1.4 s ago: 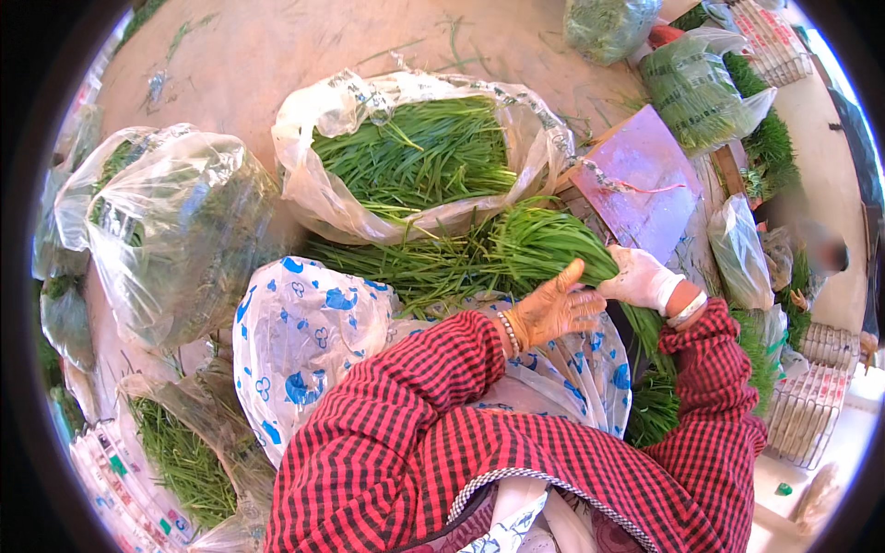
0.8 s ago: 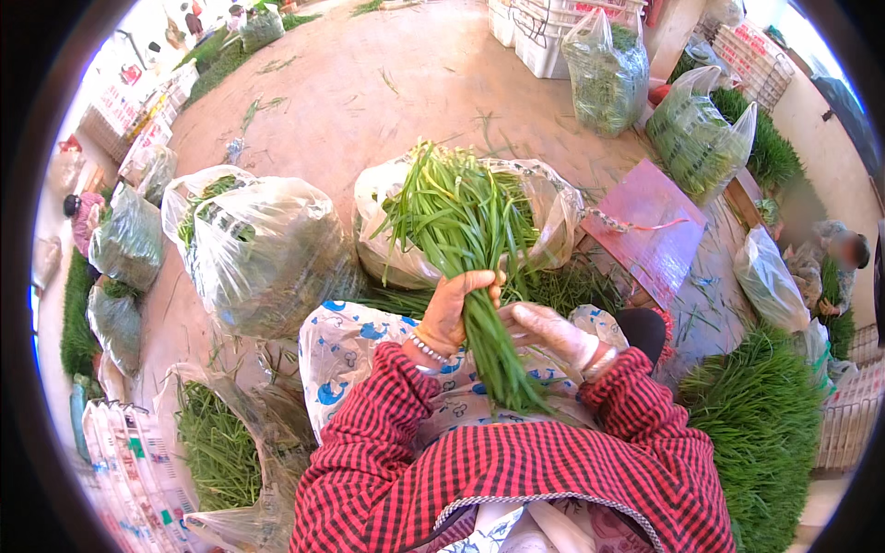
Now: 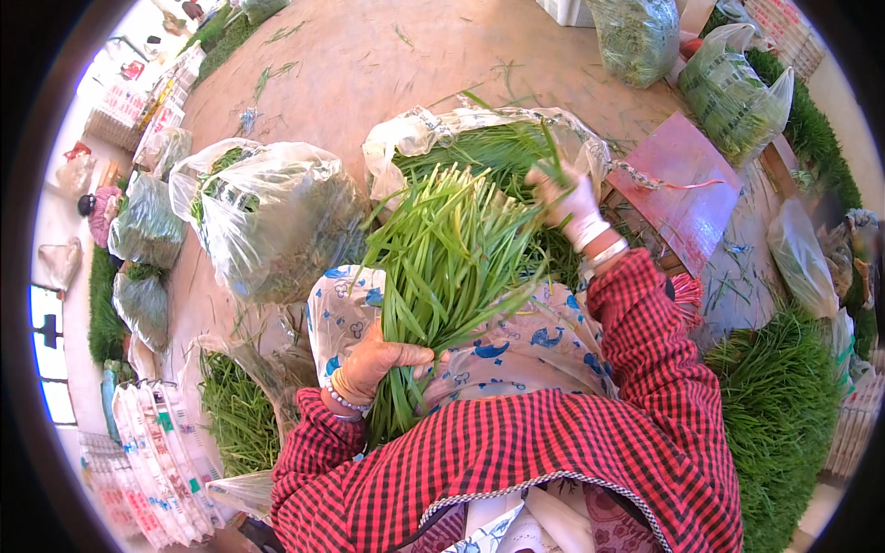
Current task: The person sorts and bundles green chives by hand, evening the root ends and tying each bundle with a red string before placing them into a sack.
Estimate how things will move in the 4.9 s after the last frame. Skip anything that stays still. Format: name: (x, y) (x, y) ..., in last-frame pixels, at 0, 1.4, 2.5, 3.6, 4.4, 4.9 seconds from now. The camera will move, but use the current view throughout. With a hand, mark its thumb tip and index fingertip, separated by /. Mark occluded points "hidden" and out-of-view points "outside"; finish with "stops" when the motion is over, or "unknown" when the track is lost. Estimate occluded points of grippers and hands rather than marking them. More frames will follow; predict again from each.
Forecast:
bunch of green chives: (436, 276) (469, 300) (440, 302) (435, 309) (415, 292) (423, 300)
left hand: (429, 356)/(440, 322) (456, 363)/(464, 318) (415, 371)/(422, 335) (412, 360)/(421, 315) (369, 320)/(391, 278) (370, 317)/(394, 279)
right hand: (542, 161)/(534, 174) (505, 161)/(497, 163) (563, 198)/(561, 192) (534, 206)/(538, 196) (560, 255)/(566, 248) (502, 284)/(509, 279)

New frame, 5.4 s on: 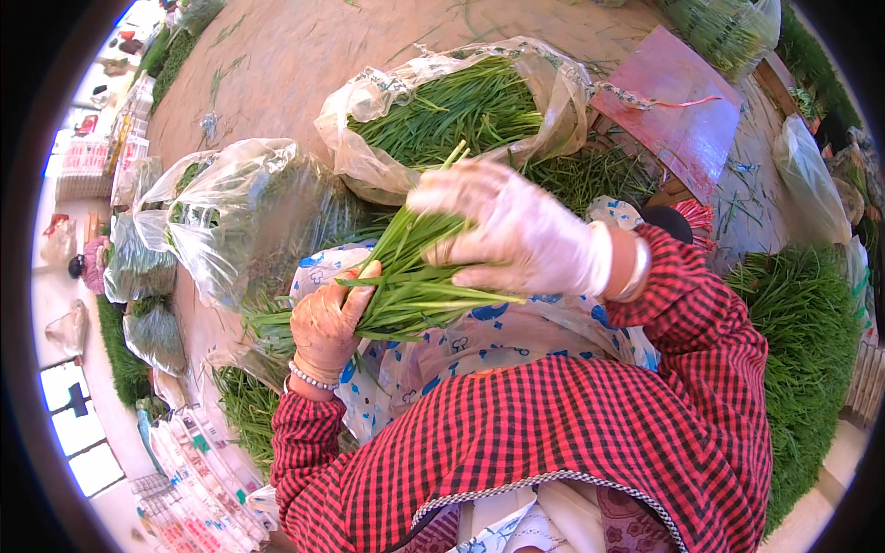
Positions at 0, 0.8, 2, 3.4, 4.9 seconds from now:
bunch of green chives: (401, 276) (416, 270) (440, 267) (588, 165) (454, 179)
left hand: (357, 298)/(377, 264) (361, 307)/(373, 268) (402, 318)/(403, 268) (529, 229)/(532, 194) (436, 84)/(445, 65)
right hand: (471, 265)/(445, 240) (551, 124)/(547, 122) (477, 172)/(473, 166) (581, 134)/(565, 139) (402, 80)/(394, 50)

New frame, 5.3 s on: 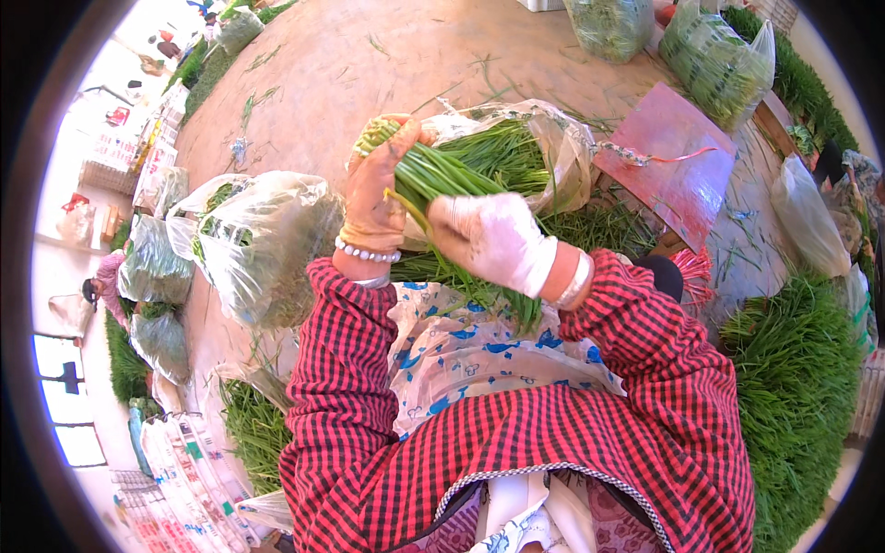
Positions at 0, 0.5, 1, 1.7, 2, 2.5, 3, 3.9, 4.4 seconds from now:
bunch of green chives: (445, 191) (424, 233) (439, 247) (415, 243) (414, 236) (402, 215) (410, 240) (410, 254) (396, 241)
left hand: (405, 127)/(408, 123) (366, 143)/(371, 130) (402, 148)/(410, 140) (352, 140)/(354, 132) (362, 137)/(365, 130) (422, 155)/(416, 147) (417, 144)/(411, 139) (417, 148)/(418, 147) (368, 136)/(373, 129)
right hand: (436, 240)/(447, 235) (447, 196)/(450, 174) (473, 167)/(471, 157) (468, 274)/(485, 266) (462, 244)/(466, 250) (522, 245)/(530, 254) (537, 239)/(546, 244) (454, 173)/(453, 165) (442, 229)/(445, 180)

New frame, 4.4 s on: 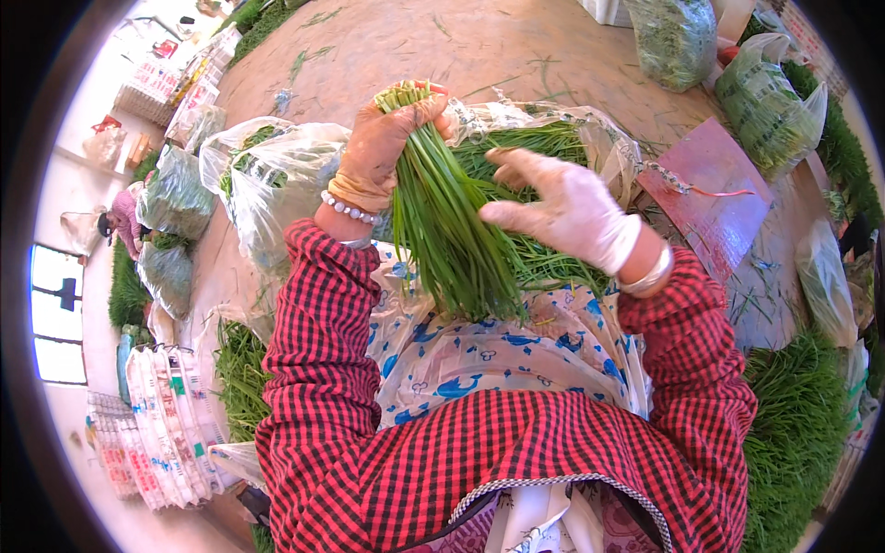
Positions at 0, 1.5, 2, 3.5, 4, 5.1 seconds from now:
bunch of green chives: (445, 207) (500, 135) (760, 189) (735, 219) stops
bunch of green chives: hidden hidden hidden (543, 147) (551, 138) (476, 146)
left hand: (441, 98)/(445, 94) (511, 62)/(490, 27) (612, 186)/(614, 168) (502, 167)/(522, 151) (560, 159)/(543, 125) (424, 184)/(443, 181)
right hand: (495, 205)/(504, 160) (479, 171)/(522, 69) (748, 175)/(754, 142) (569, 146)/(578, 155) (578, 126)/(577, 137) (444, 172)/(455, 119)

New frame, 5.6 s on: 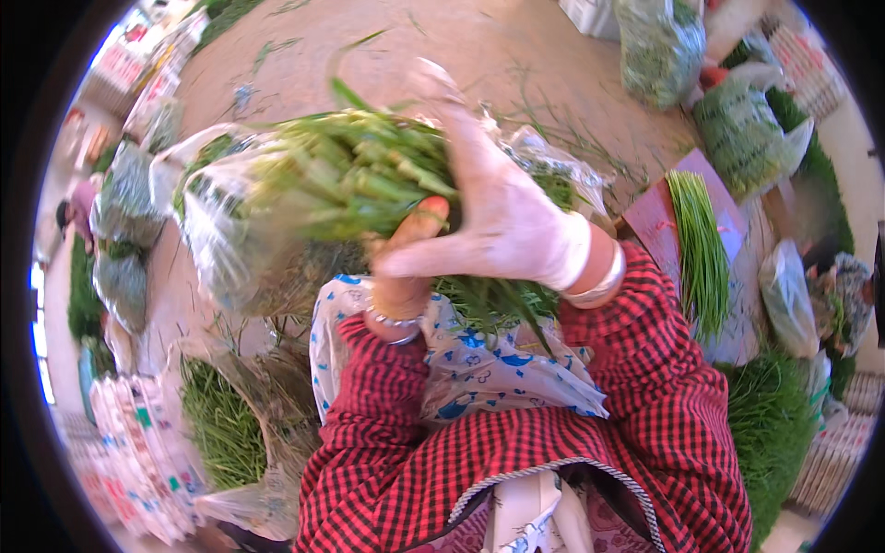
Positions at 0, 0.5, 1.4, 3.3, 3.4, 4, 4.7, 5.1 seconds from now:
bunch of green chives: (394, 187) (506, 278) (594, 317) (526, 246) (521, 244) (488, 235) (462, 300) (439, 308)
left hand: (430, 228)/(425, 210) (493, 242)/(501, 215) (611, 311)/(624, 320) (544, 273)/(555, 264) (537, 272)/(549, 262) (465, 325)/(469, 297) (446, 375)/(454, 376) (405, 393)/(427, 393)
right hand: (411, 265)/(419, 99) (499, 285)/(542, 186) (589, 319)/(617, 312) (573, 318)/(568, 290) (584, 306)/(568, 292) (613, 179)/(579, 161) (537, 205)/(538, 204) (602, 227)/(608, 222)

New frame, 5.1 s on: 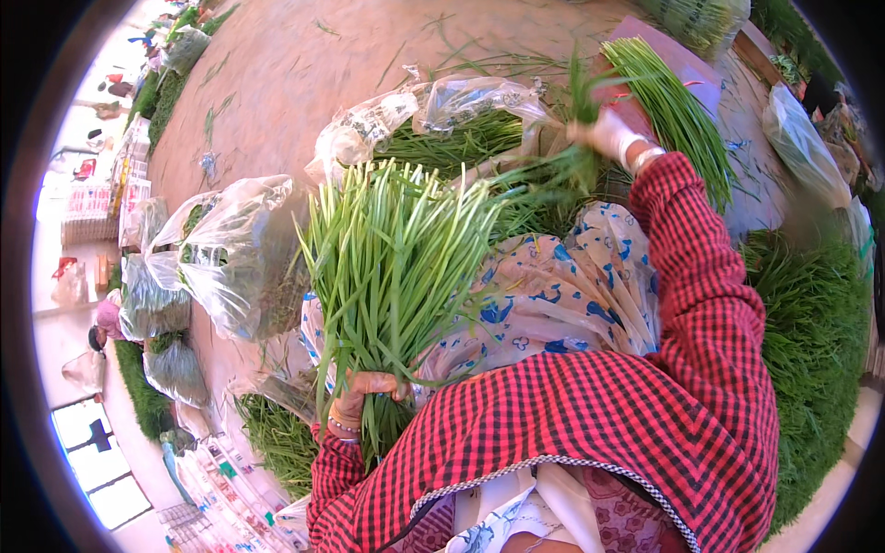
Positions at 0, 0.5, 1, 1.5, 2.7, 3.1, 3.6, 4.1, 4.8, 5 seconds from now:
bunch of green chives: (387, 283) (405, 272) (395, 281) (393, 281) (445, 298) (418, 279) (414, 275) (423, 269) (412, 268) (408, 271)
left hand: (377, 377)/(410, 369) (411, 371)/(422, 362) (399, 370)/(407, 369) (394, 355)/(405, 369) (445, 371)/(454, 330) (418, 367)/(421, 315) (410, 366)/(415, 328) (420, 344)/(420, 309) (416, 353)/(406, 308) (410, 353)/(406, 319)
right hand: (566, 128)/(575, 120) (460, 154)/(448, 158) (503, 180)/(506, 162) (507, 202)/(511, 181) (419, 136)/(414, 150) (552, 66)/(547, 74) (504, 169)/(496, 168) (459, 195)/(459, 165) (497, 222)/(498, 223) (555, 139)/(549, 142)

